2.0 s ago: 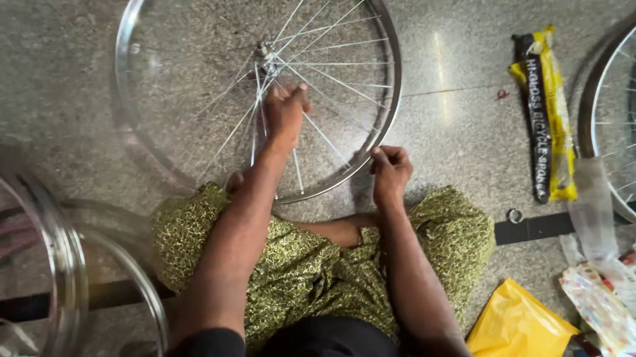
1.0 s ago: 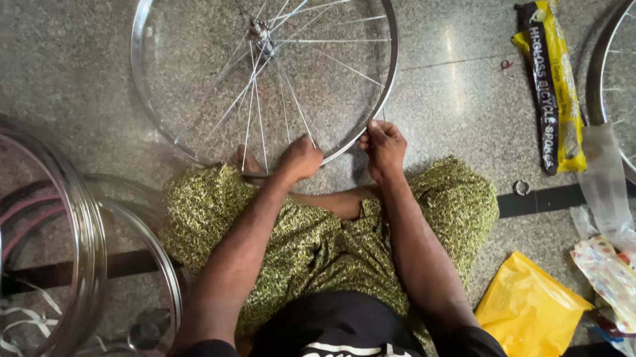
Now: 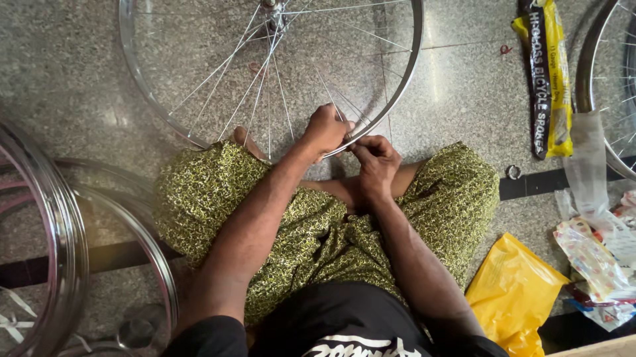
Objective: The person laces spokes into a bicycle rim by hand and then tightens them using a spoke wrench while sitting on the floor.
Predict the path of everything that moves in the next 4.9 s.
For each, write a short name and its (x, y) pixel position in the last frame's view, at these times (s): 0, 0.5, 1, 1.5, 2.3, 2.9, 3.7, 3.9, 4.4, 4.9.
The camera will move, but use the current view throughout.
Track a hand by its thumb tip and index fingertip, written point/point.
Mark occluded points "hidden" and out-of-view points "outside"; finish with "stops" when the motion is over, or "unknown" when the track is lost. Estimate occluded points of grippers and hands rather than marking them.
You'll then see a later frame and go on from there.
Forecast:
silver spoked bicycle wheel: (272, 15) (273, 16) (271, 5) outside outside outside outside outside outside outside
left hand: (352, 124)/(344, 124) (352, 123)/(344, 125) (343, 129)/(343, 128) (356, 116)/(345, 120) (355, 112)/(342, 121) (349, 116)/(337, 125) (342, 123)/(330, 130) (340, 124)/(332, 128) (319, 121)/(314, 105) (346, 122)/(345, 121)
right hand: (355, 145)/(358, 144) (354, 143)/(362, 141) (353, 137)/(358, 132) (355, 133)/(361, 129) (353, 129)/(356, 127) (364, 126)/(363, 125) (394, 106)/(396, 102) (394, 108)/(398, 103) (381, 108)/(382, 103) (383, 116)/(381, 110)

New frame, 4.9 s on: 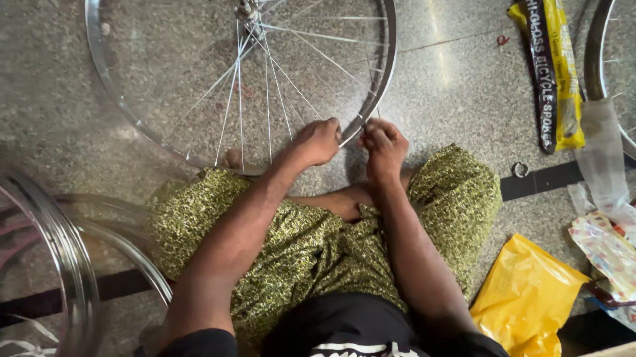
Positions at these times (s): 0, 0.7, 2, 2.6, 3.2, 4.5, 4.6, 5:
silver spoked bicycle wheel: (247, 20) (255, 29) (251, 24) (251, 24) (250, 21) (259, 26) (264, 26) (273, 15)
small ring-shaped metal spoke wrench: (520, 170) (520, 170) (520, 170) (520, 170) (520, 170) (520, 170) (520, 170) (508, 178)
left hand: (334, 138)/(334, 136) (348, 129)/(346, 132) (345, 127)/(340, 128) (342, 129)/(334, 133) (340, 129)/(335, 134) (354, 137)/(342, 149) (344, 133)/(339, 133) (143, 77)/(116, 88)
right hand: (369, 130)/(368, 124) (356, 145)/(358, 145) (346, 140)/(348, 139) (343, 144)/(345, 142) (345, 143)/(345, 144) (389, 145)/(386, 141) (457, 127)/(455, 119) (495, 170)/(500, 164)

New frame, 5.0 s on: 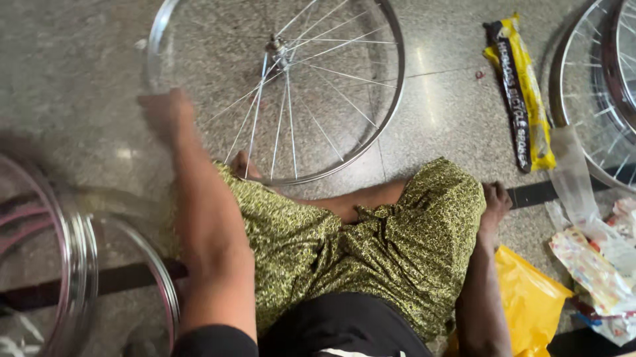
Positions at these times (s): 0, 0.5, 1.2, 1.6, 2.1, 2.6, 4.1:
silver spoked bicycle wheel: (278, 54) (306, 40) (416, 19) (442, 37) (475, 76) (518, 175) (451, 194)
small ring-shaped metal spoke wrench: (488, 197) (483, 210) (488, 211) (484, 219) (504, 221) hidden (484, 210)
left hand: (164, 99)/(140, 107) (185, 62)/(162, 34) outside (438, 26)/outside (487, 133)/(459, 101) (388, 339)/(367, 319) (314, 217)/(303, 192)
right hand: (477, 192)/(481, 186) (478, 207)/(483, 203) (482, 213)/(481, 216) (475, 216)/(475, 219) (505, 213)/(503, 211) (542, 212)/(540, 208) (496, 205)/(488, 207)

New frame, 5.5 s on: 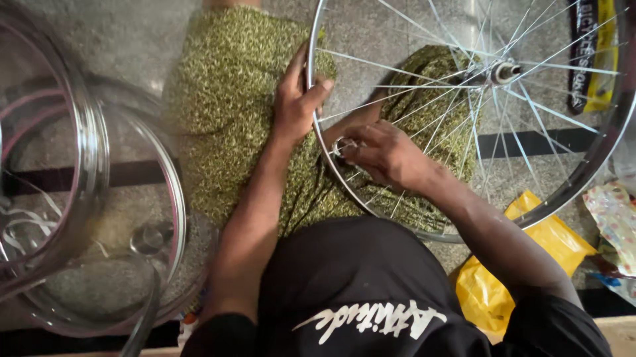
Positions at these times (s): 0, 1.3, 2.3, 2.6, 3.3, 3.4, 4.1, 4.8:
small ring-shaped metal spoke wrench: (343, 148) (352, 154) (349, 161) (349, 158) (345, 163) (345, 162) (358, 169) (339, 158)
left hand: (328, 85)/(300, 39) (345, 89)/(324, 40) (344, 89)/(323, 36) (344, 88)/(323, 35) (343, 92)/(318, 39) (343, 90)/(318, 36) (335, 90)/(307, 38) (325, 87)/(303, 43)
right hand: (348, 158)/(344, 149) (358, 165)/(357, 153) (353, 160)/(349, 145) (355, 173)/(355, 159) (352, 157)/(347, 149) (355, 159)/(346, 149) (360, 173)/(364, 161) (343, 161)/(338, 152)

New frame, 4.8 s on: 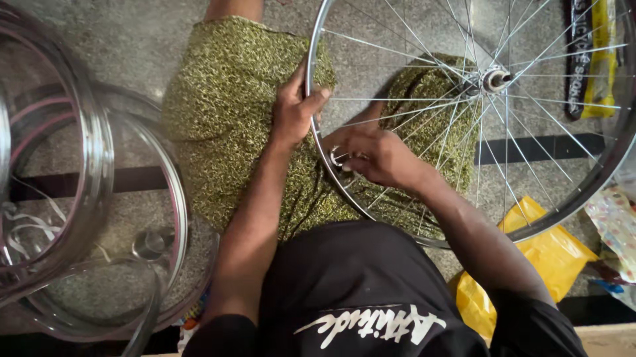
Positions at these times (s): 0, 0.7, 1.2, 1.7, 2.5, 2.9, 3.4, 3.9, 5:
silver spoked bicycle wheel: (483, 80) (484, 78) (483, 82) (478, 84) (481, 83) (478, 86) (491, 88) (490, 89) (492, 98)
small ring-shaped metal spoke wrench: (340, 158) (334, 165) (343, 176) (337, 167) (331, 168) (331, 173) (336, 179) (355, 173) (346, 201)
left hand: (327, 90)/(306, 49) (319, 99)/(298, 54) (331, 93)/(311, 37) (321, 96)/(298, 33) (322, 98)/(294, 41) (320, 100)/(293, 45) (321, 109)/(293, 53) (317, 100)/(284, 39) (316, 108)/(288, 52)
right hand: (343, 161)/(339, 152) (347, 173)/(340, 158) (350, 187)/(338, 155) (345, 187)/(333, 144) (343, 176)/(331, 155) (341, 175)/(329, 157) (344, 180)/(338, 165) (357, 193)/(362, 182) (353, 203)/(346, 192)

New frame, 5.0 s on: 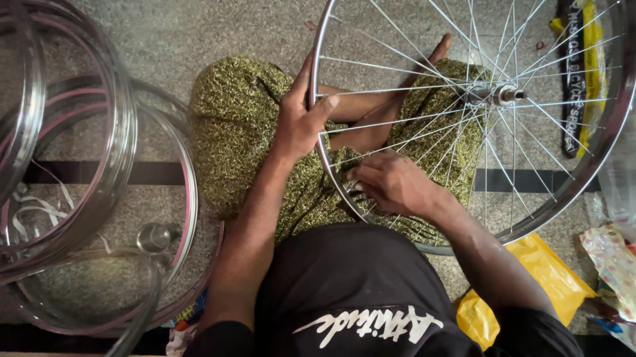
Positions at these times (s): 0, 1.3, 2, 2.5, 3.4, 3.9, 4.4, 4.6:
small ring-shaped metal spoke wrench: (354, 187) (369, 181) (367, 187) (365, 187) (361, 186) (362, 183) (380, 170) (361, 185)
left hand: (335, 98)/(315, 49) (345, 117)/(316, 70) (346, 87)/(326, 39) (345, 95)/(325, 47) (342, 94)/(322, 44) stops
right hand: (360, 190)/(355, 179) (375, 182)/(374, 172) (368, 187)/(366, 170) (374, 188)/(363, 171) (371, 194)/(363, 181) (366, 190)/(361, 178) (372, 183)/(379, 175) (363, 187)/(373, 178)

